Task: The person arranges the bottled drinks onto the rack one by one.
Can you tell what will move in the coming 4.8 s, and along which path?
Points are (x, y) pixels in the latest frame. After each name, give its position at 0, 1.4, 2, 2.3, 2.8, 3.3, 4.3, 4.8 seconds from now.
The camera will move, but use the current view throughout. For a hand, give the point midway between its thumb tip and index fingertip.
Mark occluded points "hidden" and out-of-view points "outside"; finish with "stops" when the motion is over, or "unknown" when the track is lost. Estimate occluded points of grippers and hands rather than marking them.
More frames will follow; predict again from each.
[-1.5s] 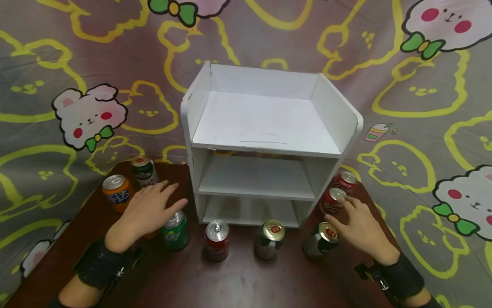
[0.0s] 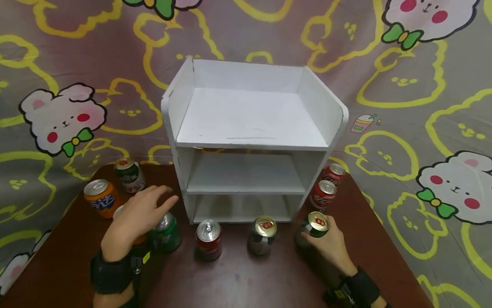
green kvass can with gold top: (311, 230) (308, 183) (296, 148) (287, 130) (269, 121) (263, 118) (250, 111) (240, 109)
left hand: (174, 194) (184, 206) stops
right hand: (311, 224) (303, 181) (288, 145) (278, 124) (260, 112) (255, 105) (241, 103) (232, 102)

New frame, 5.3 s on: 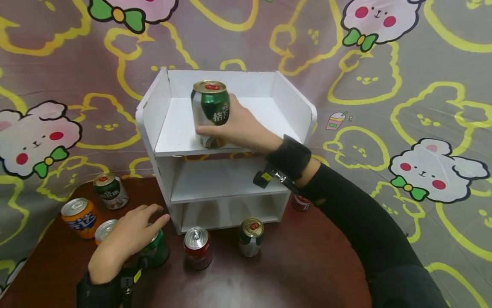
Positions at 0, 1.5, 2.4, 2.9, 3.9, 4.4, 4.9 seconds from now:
green kvass can with gold top: (211, 114) (204, 112) (194, 112) (192, 112) (176, 111) (172, 111) (168, 110)
right hand: (206, 114) (204, 123) (194, 124) (193, 122) (179, 123) (176, 124) (172, 123)

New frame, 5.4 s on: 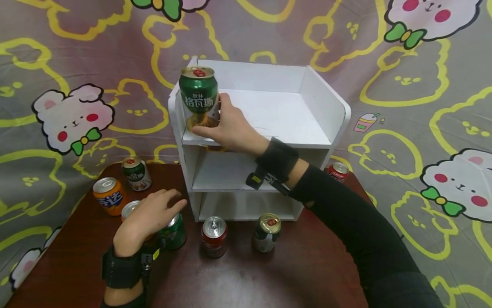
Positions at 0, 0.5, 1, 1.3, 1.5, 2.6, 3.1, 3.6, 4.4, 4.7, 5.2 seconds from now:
green kvass can with gold top: (267, 233) (267, 233) (267, 233) (267, 233) (267, 233) (267, 233) (266, 230) (265, 227) (275, 208) (277, 195) (274, 167)
right hand: (202, 114) (204, 113) (234, 130) (255, 153) (264, 171) (264, 222) (262, 225) (261, 224) (270, 204) (272, 193) (266, 162)

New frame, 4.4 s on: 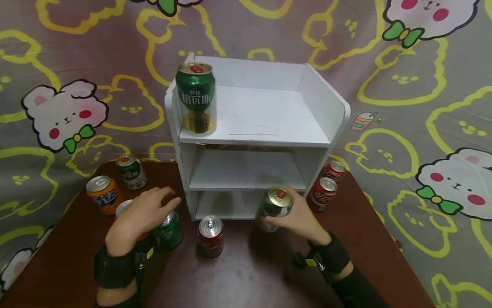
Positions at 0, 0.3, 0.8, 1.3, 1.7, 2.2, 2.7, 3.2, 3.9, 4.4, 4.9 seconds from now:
green kvass can with gold top: (274, 208) (277, 195) (277, 169) (272, 130) (267, 115) (264, 106) (262, 105) (258, 103) stops
right hand: (269, 204) (270, 192) (265, 162) (260, 120) (256, 103) (256, 95) (252, 102) (249, 113) (250, 109) (248, 103) (247, 105)

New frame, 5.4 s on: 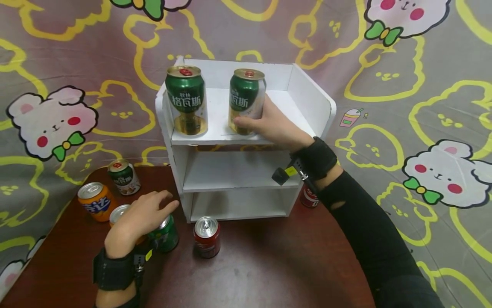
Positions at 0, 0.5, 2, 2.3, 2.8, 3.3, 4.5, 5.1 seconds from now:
right hand: (237, 105) (243, 100) (240, 104) (242, 106) (239, 106) (239, 106) (253, 114) (250, 181)

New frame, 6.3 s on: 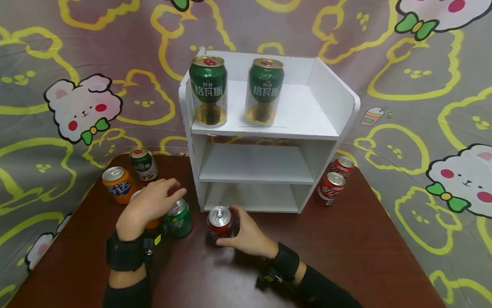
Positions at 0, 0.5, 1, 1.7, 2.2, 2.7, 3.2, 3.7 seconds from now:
red cola can: (221, 225) (220, 224) (220, 224) (229, 221) (250, 203) (271, 184) (296, 157) (314, 122)
right hand: (224, 223) (215, 224) (214, 225) (223, 223) (244, 205) (263, 185) (288, 155) (304, 117)

